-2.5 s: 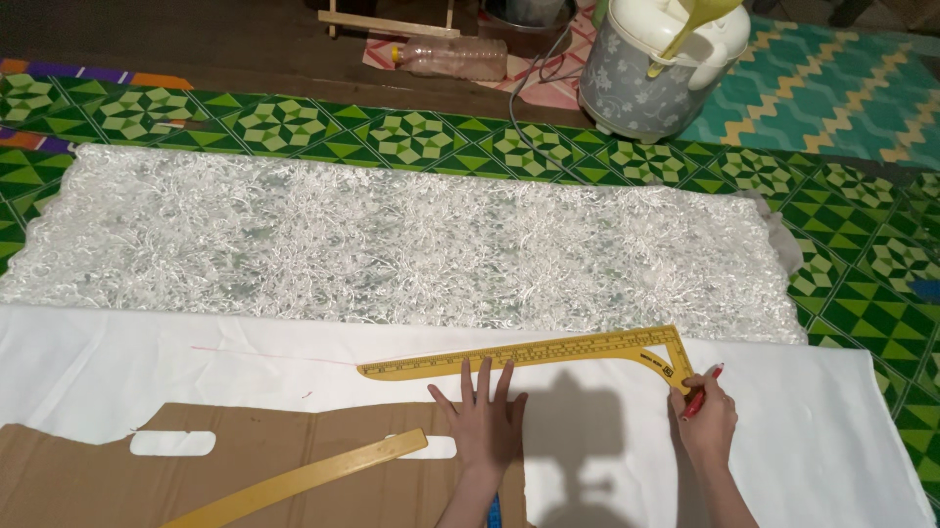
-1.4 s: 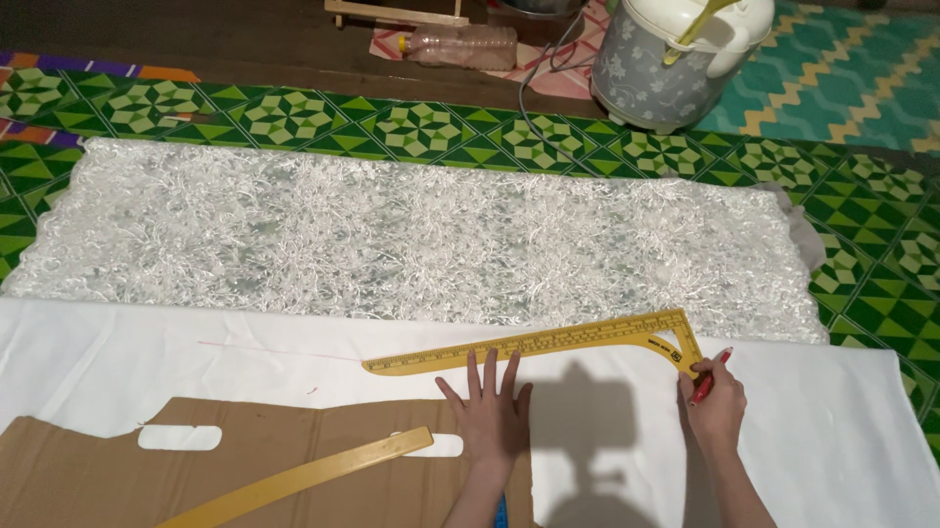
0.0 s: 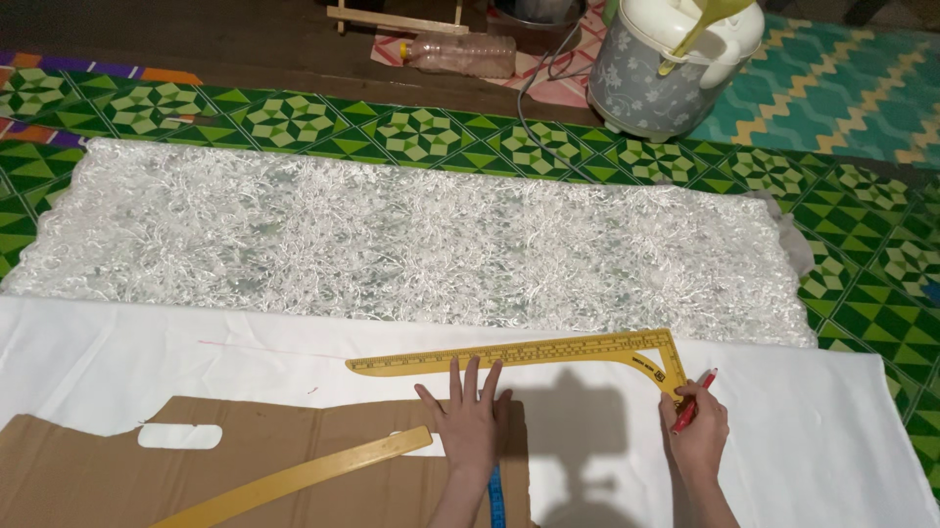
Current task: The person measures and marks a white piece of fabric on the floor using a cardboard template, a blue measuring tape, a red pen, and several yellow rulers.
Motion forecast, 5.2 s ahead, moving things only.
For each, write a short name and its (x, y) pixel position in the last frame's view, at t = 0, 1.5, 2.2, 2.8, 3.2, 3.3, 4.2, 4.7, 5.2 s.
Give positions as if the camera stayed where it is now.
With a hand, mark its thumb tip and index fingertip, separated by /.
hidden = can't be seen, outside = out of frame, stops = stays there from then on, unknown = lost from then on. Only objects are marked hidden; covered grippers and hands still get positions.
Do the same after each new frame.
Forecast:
red pen: (695, 400) (687, 392) (607, 332) (516, 328) (510, 326) (513, 325) (554, 322) (531, 327) (573, 335)
right hand: (664, 399)/(681, 392) (658, 392)/(673, 386) (596, 332)/(587, 329) (500, 338)/(496, 332) (496, 334)/(494, 331) (502, 333)/(501, 330) (536, 331)/(536, 332) (518, 334)/(517, 335) (558, 335)/(556, 331)

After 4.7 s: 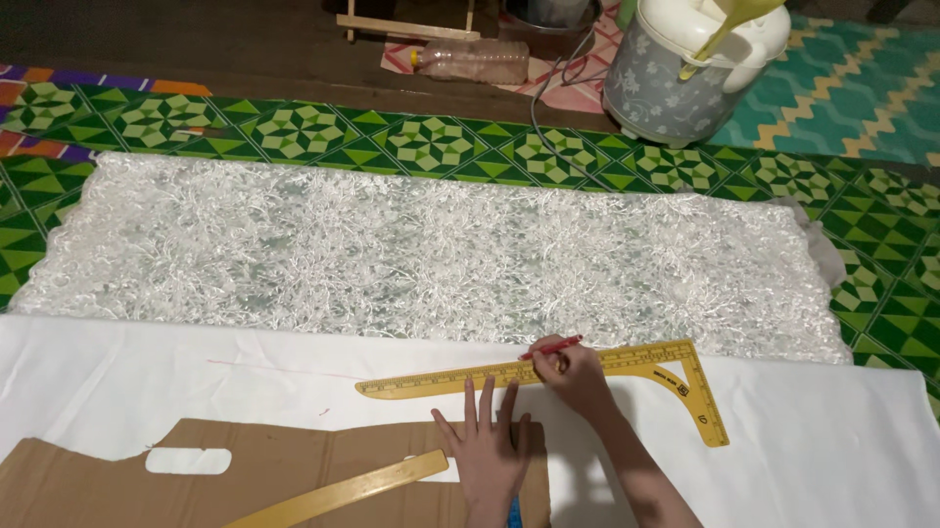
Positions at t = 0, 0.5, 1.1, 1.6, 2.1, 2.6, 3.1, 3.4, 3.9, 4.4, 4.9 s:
yellow L-shaped ruler: (576, 365) (573, 366) (583, 364) (595, 359) (625, 355) (651, 351) (658, 348) (659, 350) (660, 349) (663, 350) (668, 352)
red pen: (552, 348) (596, 357) (621, 383) (613, 387) (644, 379) (670, 373) (674, 371) (673, 372) (672, 375) (675, 374) (679, 378)
right hand: (539, 355)/(537, 355) (581, 356)/(578, 352) (608, 384)/(606, 369) (602, 392)/(605, 376) (633, 378)/(632, 369) (657, 369)/(660, 361) (662, 368)/(664, 359) (661, 370)/(663, 361) (660, 379)/(664, 362) stops

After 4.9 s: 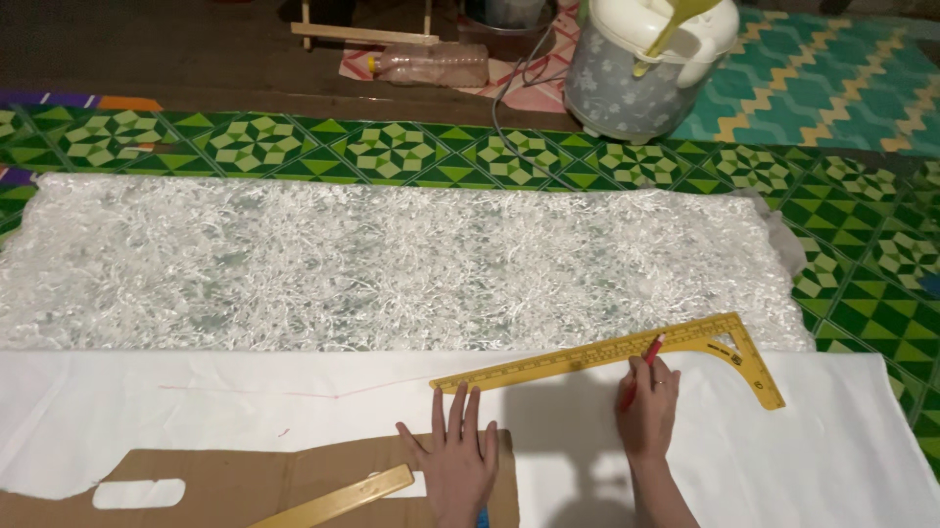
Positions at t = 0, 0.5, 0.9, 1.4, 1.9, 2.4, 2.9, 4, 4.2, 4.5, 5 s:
yellow L-shaped ruler: (627, 348) (627, 340) (625, 337) (625, 338) (614, 347) (612, 348) (609, 335) (527, 249) (523, 367) (500, 422) (490, 391)
red pen: (640, 373) (640, 369) (639, 367) (643, 368) (644, 374) (647, 373) (656, 376) (647, 371) (621, 396) (568, 403) (558, 378)
left hand: (490, 426)/(471, 388) (488, 426)/(470, 388) (488, 425)/(472, 388) (489, 425)/(469, 391) (467, 418)/(453, 395) (482, 394)/(489, 372) (501, 384)/(508, 350) (575, 488)/(587, 466) (504, 509)/(511, 504) (451, 479)/(442, 438) (455, 445)/(434, 399)
right hand: (630, 374)/(633, 358) (631, 371)/(634, 355) (631, 369)/(633, 355) (632, 368)/(636, 357) (634, 371)/(640, 359) (635, 369)/(640, 357) (642, 370)/(653, 356) (607, 381)/(622, 356) (596, 417)/(599, 389) (563, 420)/(555, 401) (544, 396)/(547, 378)

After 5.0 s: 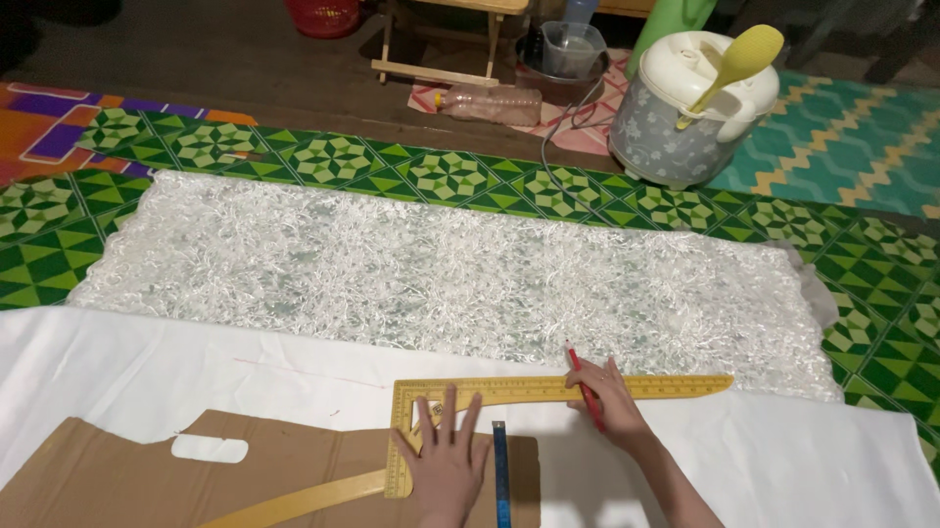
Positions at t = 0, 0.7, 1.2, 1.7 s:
yellow L-shaped ruler: (520, 390) (537, 402) (532, 385) (531, 382)
red pen: (585, 387) (607, 398) (596, 381) (596, 380)
long curved yellow ruler: (297, 503) (294, 526) (328, 518) (328, 518)
left hand: (483, 435)/(469, 389) (388, 505)/(374, 460) (498, 440)/(485, 397) (498, 432)/(485, 390)
right hand: (569, 403)/(574, 386) (591, 414)/(591, 398) (581, 397)/(583, 382) (582, 392)/(581, 382)

